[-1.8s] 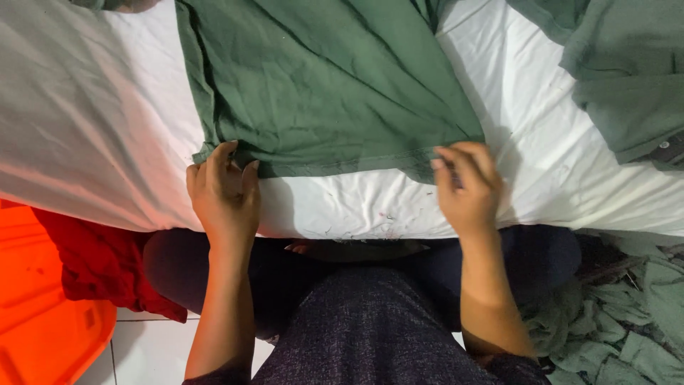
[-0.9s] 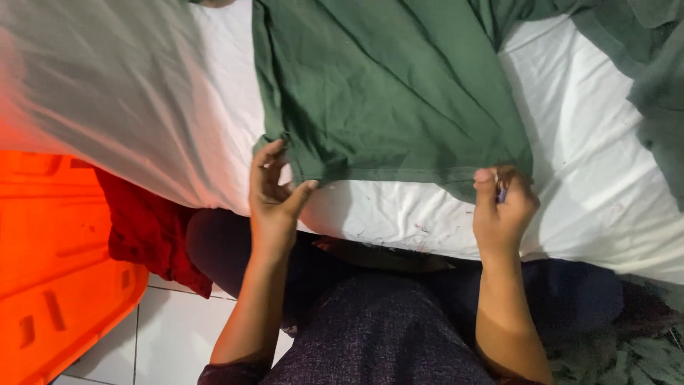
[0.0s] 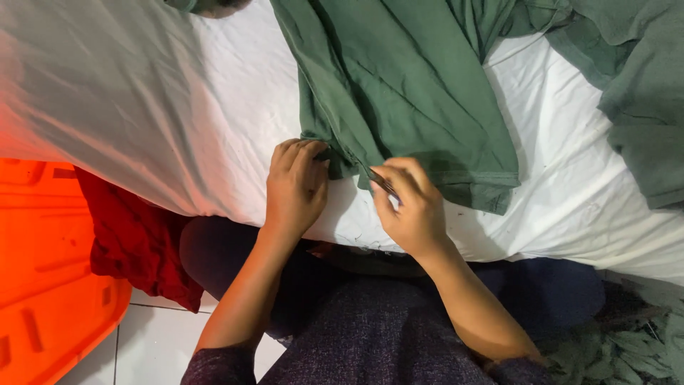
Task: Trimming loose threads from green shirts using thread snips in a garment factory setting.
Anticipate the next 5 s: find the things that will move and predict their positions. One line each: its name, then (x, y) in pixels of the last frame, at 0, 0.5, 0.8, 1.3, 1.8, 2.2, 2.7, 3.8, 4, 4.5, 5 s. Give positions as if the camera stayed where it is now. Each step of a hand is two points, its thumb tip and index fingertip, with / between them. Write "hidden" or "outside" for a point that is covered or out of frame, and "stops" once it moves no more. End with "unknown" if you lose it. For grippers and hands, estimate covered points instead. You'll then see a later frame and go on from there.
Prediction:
thread snips: (386, 186) (392, 155) (343, 160) (388, 157) (373, 162) (360, 178) (353, 174) (334, 162) stops
left hand: (324, 162)/(325, 146) (315, 152)/(316, 134) (315, 134)/(324, 119) (324, 136)/(324, 136) (337, 140)/(333, 147) (340, 142)/(341, 155) (316, 143)/(323, 150) (313, 144)/(318, 153) (316, 143)/(323, 153) (317, 142)/(325, 151) (312, 144)/(318, 153)
right hand: (379, 180)/(373, 170) (378, 144)/(377, 150) (346, 160)/(350, 151) (368, 146)/(372, 153) (356, 150)/(359, 159) (348, 161)/(351, 165) (359, 168)/(338, 170) (343, 152)/(323, 166) (341, 147)/(320, 163) (340, 149)/(321, 166) (341, 151)/(323, 168)

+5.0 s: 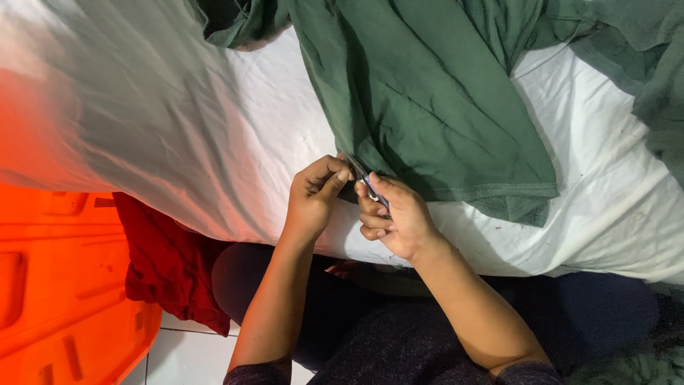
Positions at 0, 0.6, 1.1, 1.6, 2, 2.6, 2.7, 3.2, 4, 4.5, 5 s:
thread snips: (368, 184) (370, 179) (431, 161) (409, 257) (402, 200) (436, 213) (435, 214) (419, 161) (406, 177) (414, 176) (436, 172)
left hand: (347, 167)/(354, 175) (348, 165)/(355, 174) (345, 183)/(345, 185) (391, 279)/(387, 273) (377, 205)/(369, 177) (370, 182)/(372, 180) (371, 185)/(371, 187) (347, 171)/(359, 175) (338, 170)/(358, 158) (377, 218)/(393, 157) (378, 191)/(382, 150)
right hand: (374, 172)/(357, 190) (382, 166)/(360, 184) (415, 175)/(405, 164) (389, 252)/(394, 263) (398, 203)/(403, 193) (423, 206)/(415, 203) (422, 207)/(411, 206) (417, 152)/(418, 153) (398, 187)/(394, 185) (390, 186)/(399, 184) (412, 182)/(422, 195)

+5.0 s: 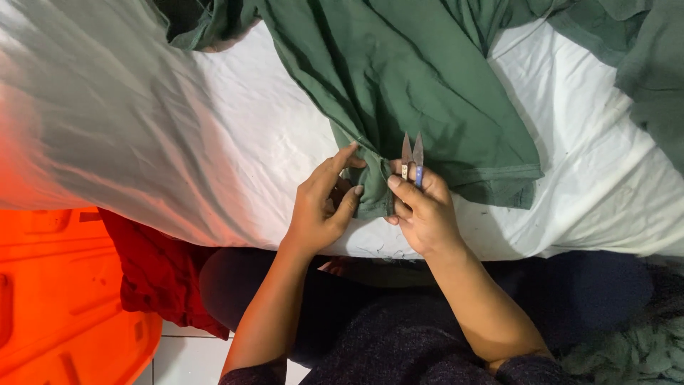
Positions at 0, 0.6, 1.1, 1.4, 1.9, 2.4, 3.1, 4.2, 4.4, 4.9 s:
thread snips: (413, 164) (409, 175) (405, 174) (402, 175) (407, 177) (381, 208) (374, 213) (375, 210) (375, 210) (381, 214)
left hand: (355, 188)/(355, 146) (360, 178)/(360, 166) (358, 184)/(362, 172) (358, 182)/(357, 175) (358, 183)/(359, 184) (359, 184)/(360, 186) (360, 191)/(357, 193) (366, 198)/(366, 200) stops
right hand: (389, 176)/(400, 188) (389, 193)/(381, 172) (373, 185)/(378, 171) (371, 185)/(378, 172) (377, 184)/(383, 173) (394, 221)/(368, 219) (383, 224)/(362, 228) (383, 217)/(368, 230) (384, 218)/(368, 232) (389, 216)/(373, 229)

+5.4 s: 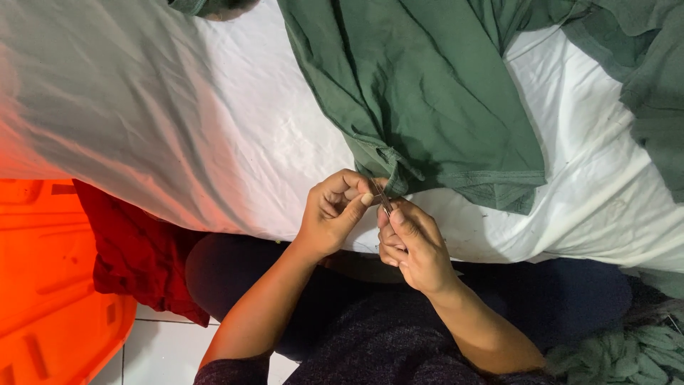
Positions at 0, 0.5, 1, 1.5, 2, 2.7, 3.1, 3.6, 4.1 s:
thread snips: (386, 203) (387, 205) (393, 205) (478, 183) (459, 177) (457, 186) (455, 189) (413, 218) (417, 189)
left hand: (375, 190)/(376, 192) (375, 192)/(374, 193) (371, 197)/(369, 198) (403, 257)/(381, 263) (402, 195)/(395, 186) (366, 183)/(360, 169) (388, 198)/(395, 183) (362, 171)/(366, 155) (359, 171)/(363, 154)
right hand: (395, 210)/(380, 226) (397, 211)/(382, 231) (402, 209)/(386, 229) (450, 182)/(449, 172) (425, 184)/(424, 176) (420, 196)/(426, 190) (417, 198)/(425, 193) (400, 214)/(391, 213) (397, 178)/(399, 178)

